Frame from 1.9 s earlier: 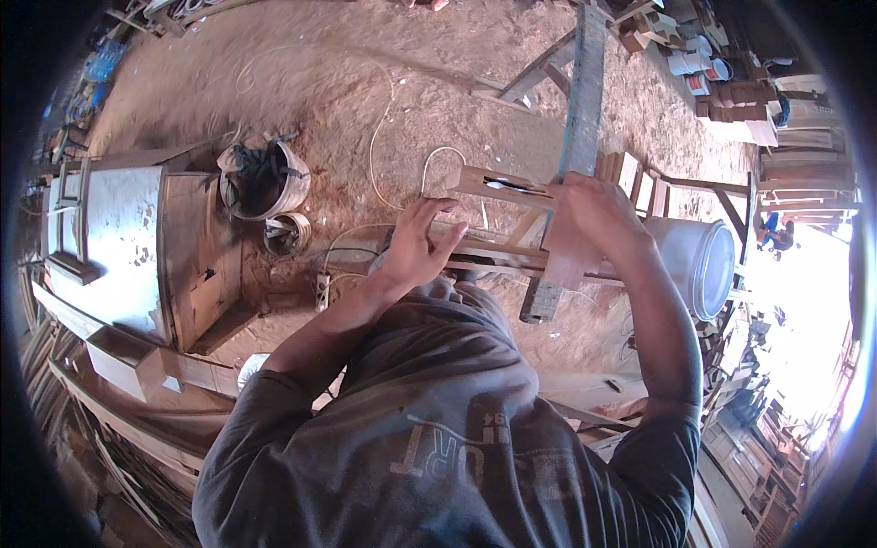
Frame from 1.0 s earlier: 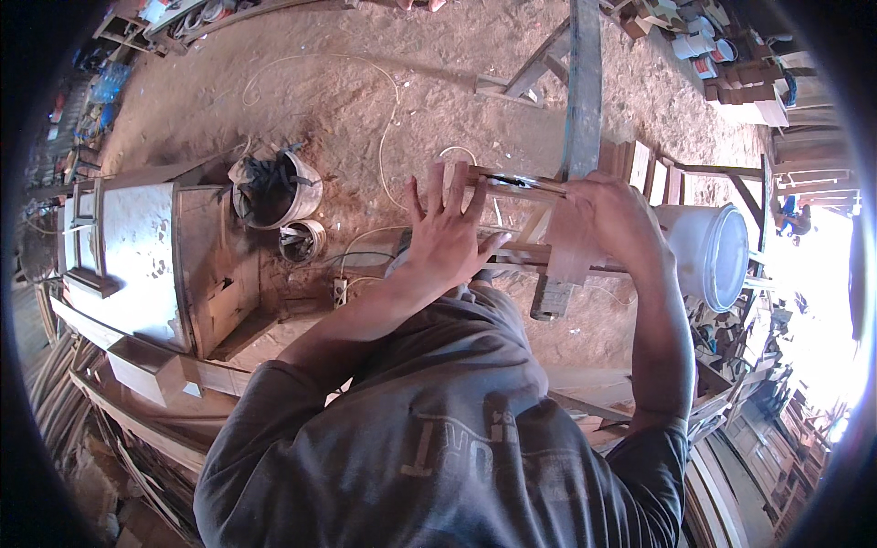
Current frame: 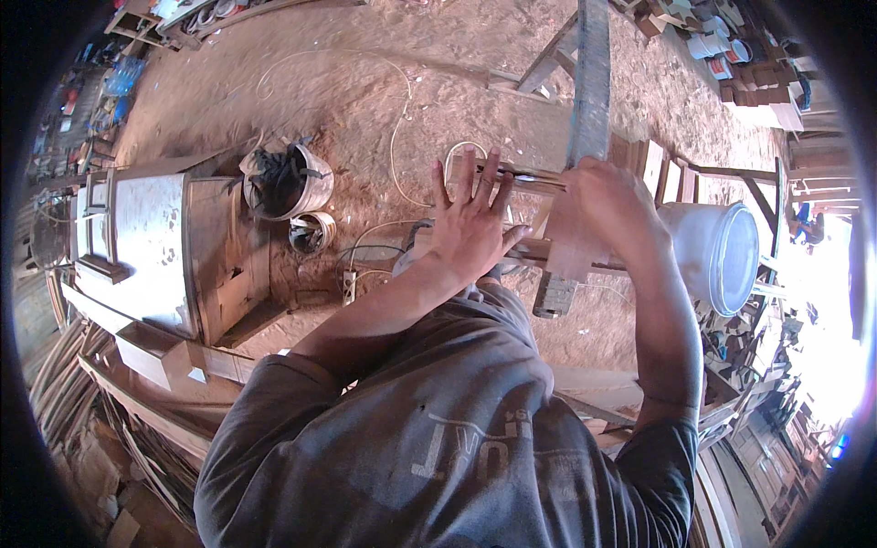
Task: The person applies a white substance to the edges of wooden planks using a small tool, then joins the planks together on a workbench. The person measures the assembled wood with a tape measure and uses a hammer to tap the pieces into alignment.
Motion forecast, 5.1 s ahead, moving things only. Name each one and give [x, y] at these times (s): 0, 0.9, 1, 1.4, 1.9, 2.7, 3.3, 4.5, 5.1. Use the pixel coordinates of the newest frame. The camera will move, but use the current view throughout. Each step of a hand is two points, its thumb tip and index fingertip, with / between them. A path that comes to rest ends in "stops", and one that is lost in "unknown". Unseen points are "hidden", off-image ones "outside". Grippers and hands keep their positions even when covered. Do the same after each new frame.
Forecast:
flat wooden glue stick: [548, 179] [722, 262] [720, 262] [746, 282] [742, 311] [531, 189] [529, 177] [572, 200] [589, 209]
left hand: [527, 231]/[507, 176] [507, 228]/[499, 180] [508, 229]/[499, 180] [505, 231]/[495, 180] [507, 231]/[500, 183] [489, 218]/[468, 173] [491, 220]/[469, 175] [506, 211]/[495, 163] [509, 219]/[506, 168]
right hand: [582, 188]/[578, 188] [736, 261]/[740, 263] [734, 260]/[734, 260] [747, 293]/[747, 292] [742, 330]/[736, 320] [558, 213]/[547, 190] [562, 192]/[549, 181] [597, 215]/[589, 198] [613, 233]/[610, 220]

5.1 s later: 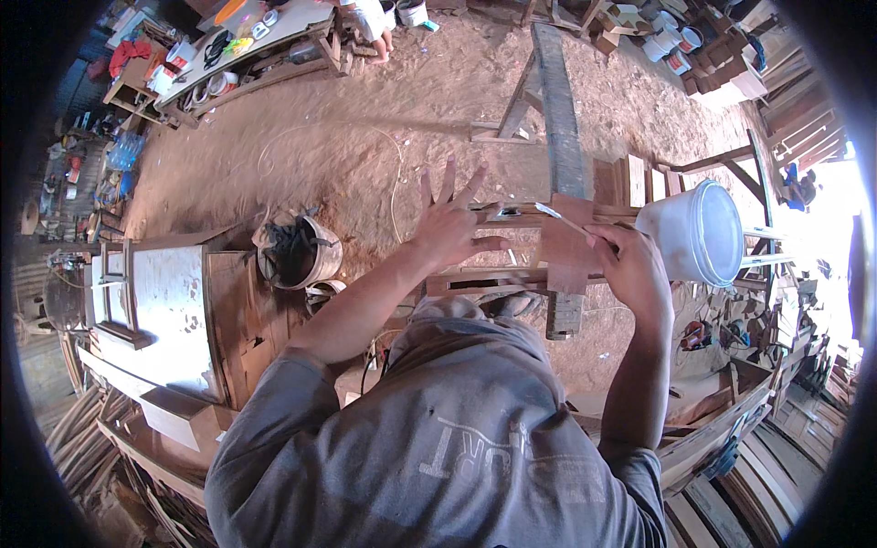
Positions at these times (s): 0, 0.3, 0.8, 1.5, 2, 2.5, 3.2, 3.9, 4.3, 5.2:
flat wooden glue stick: [573, 225] [577, 227] [576, 228] [567, 226] [584, 239] [571, 230] [581, 242] [574, 245] [576, 240] [580, 255]
left hand: [507, 251]/[496, 208] [504, 255]/[500, 208] [478, 254]/[522, 208] [447, 142]/[515, 164] [480, 244]/[478, 176] [495, 253]/[492, 191] [493, 256]/[494, 195] [509, 258]/[518, 202] [511, 265]/[517, 205] [476, 259]/[499, 202]
right hand: [598, 240]/[594, 230] [602, 244]/[599, 232] [600, 249]/[599, 236] [595, 251]/[595, 237] [603, 267]/[602, 256] [587, 255]/[587, 242] [595, 276]/[594, 263] [586, 272]/[585, 262] [589, 267]/[588, 255] [593, 288]/[593, 272]

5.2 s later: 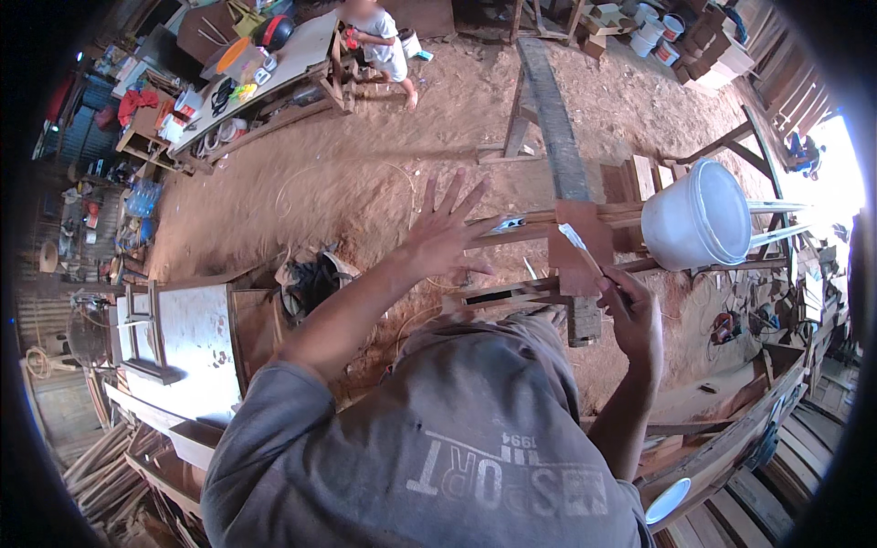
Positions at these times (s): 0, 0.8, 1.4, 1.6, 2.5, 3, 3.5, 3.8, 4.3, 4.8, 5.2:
flat wooden glue stick: [588, 256] [593, 270] [582, 271] [577, 266] [542, 238] [527, 223] [508, 205] [526, 219] [542, 218] [563, 219] [576, 219]
left hand: [488, 274]/[504, 215] [474, 280]/[473, 223] [488, 287]/[478, 217] [494, 275]/[481, 212] [484, 267]/[469, 216] [490, 272]/[473, 226] [491, 271]/[471, 222] [499, 272]/[477, 226] [513, 275]/[498, 228] [541, 271]/[513, 225] [544, 266]/[517, 223]
right hand: [605, 286]/[604, 271] [605, 299]/[604, 286] [596, 296]/[598, 287] [593, 294]/[593, 283] [567, 251]/[564, 247] [555, 227]/[551, 230] [533, 205]/[536, 207] [551, 221]/[550, 216] [569, 221]/[566, 217] [581, 229]/[580, 217] [598, 232]/[598, 219]

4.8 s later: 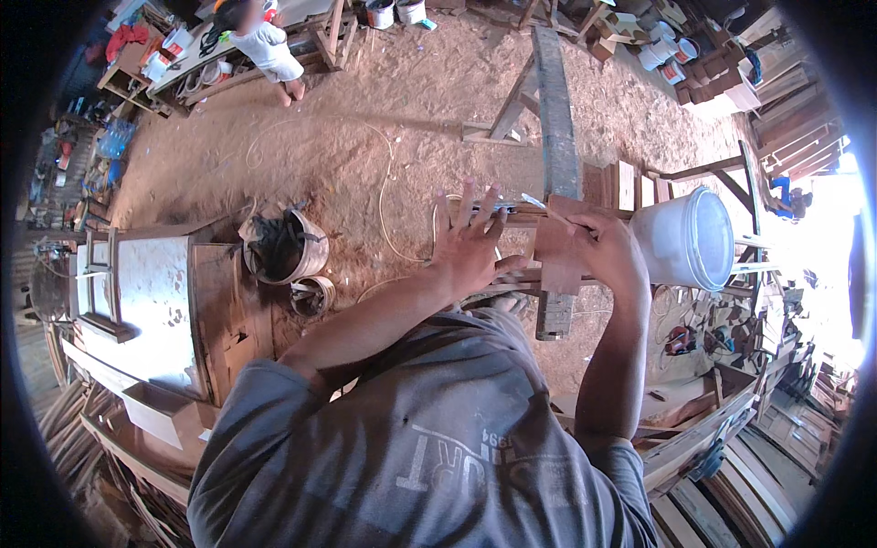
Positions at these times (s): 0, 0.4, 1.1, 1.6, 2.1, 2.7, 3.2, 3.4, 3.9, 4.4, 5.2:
flat wooden glue stick: [556, 215] [569, 218] [561, 232] [562, 242] [592, 257] [707, 246] [717, 248] [727, 248] [728, 259] [508, 291] [485, 276]
left hand: [525, 263]/[501, 211] [529, 258]/[506, 209] [485, 259]/[466, 200] [483, 260]/[466, 203] [479, 276]/[468, 210] [476, 258]/[449, 222] [456, 262]/[431, 236] [453, 251]/[429, 222] [434, 264]/[418, 238] [431, 293]/[416, 264] [434, 309]/[421, 279]
right hand: [574, 229]/[574, 216] [589, 235]/[590, 221] [575, 253]/[576, 243] [578, 266]/[582, 252] [612, 289]/[613, 271] [720, 249]/[717, 252] [730, 256]/[727, 257] [737, 271]/[731, 264] [730, 283]/[720, 268] [537, 314]/[525, 296] [513, 280]/[500, 274]

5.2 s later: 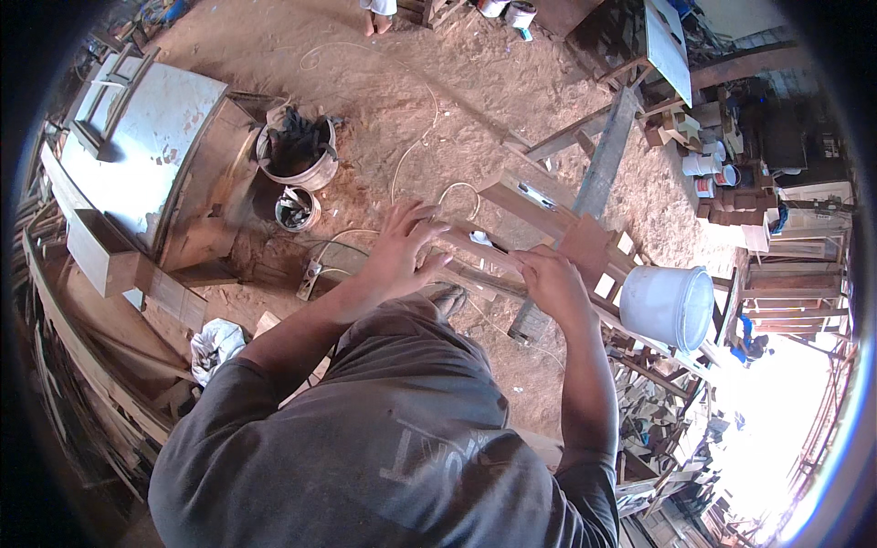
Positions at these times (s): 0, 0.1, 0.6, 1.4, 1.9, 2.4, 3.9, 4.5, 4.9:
flat wooden glue stick: [502, 251] [503, 250] [509, 252] [547, 280] [550, 289] [563, 305] [685, 316] [698, 339] [707, 339]
left hand: [445, 257]/[447, 224] [450, 261]/[453, 226] [462, 277]/[469, 232] [476, 280]/[470, 224] [473, 274]/[471, 233] [474, 277]/[480, 239] [488, 284]/[482, 252] [479, 276]/[476, 249] [475, 277]/[471, 231]
right hand: [526, 265]/[514, 256] [529, 267]/[521, 256] [547, 258]/[544, 262] [566, 304]/[566, 291] [559, 314]/[559, 303] [574, 329]/[576, 318] [686, 336]/[692, 320] [693, 356]/[695, 342] [696, 364]/[692, 351]

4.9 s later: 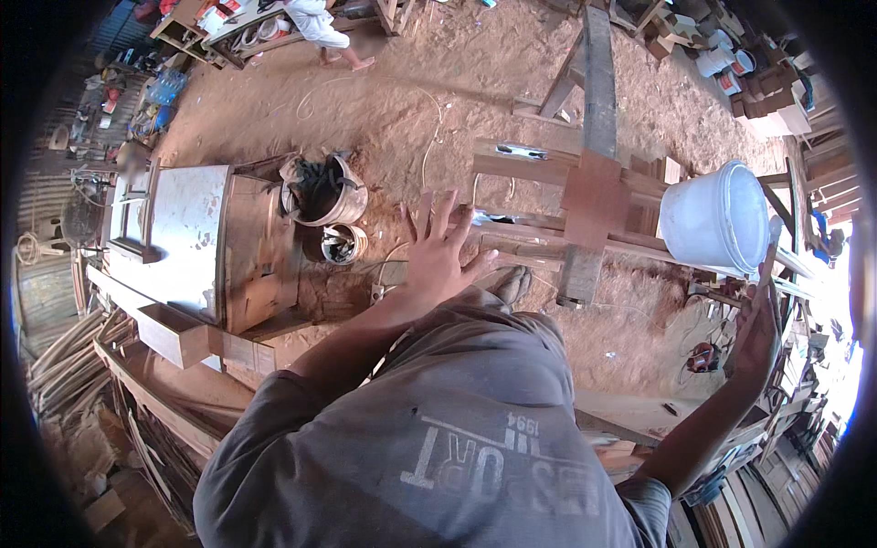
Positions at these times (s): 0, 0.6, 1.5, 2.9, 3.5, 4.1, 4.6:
flat wooden glue stick: [771, 249] [662, 250] [532, 219] [549, 216] [530, 221] [522, 219] [545, 209]
left hand: [492, 255]/[471, 211] [501, 258]/[488, 215] [485, 254]/[465, 208] [489, 263]/[475, 218] [487, 265]/[474, 217] [486, 269]/[475, 219] [504, 278]/[504, 231]
right hand: [766, 284]/[761, 269] [672, 278]/[662, 259] [555, 223]/[545, 215] [572, 213]/[557, 210] [570, 232]/[540, 214] [557, 233]/[544, 220] [580, 218]/[556, 204]

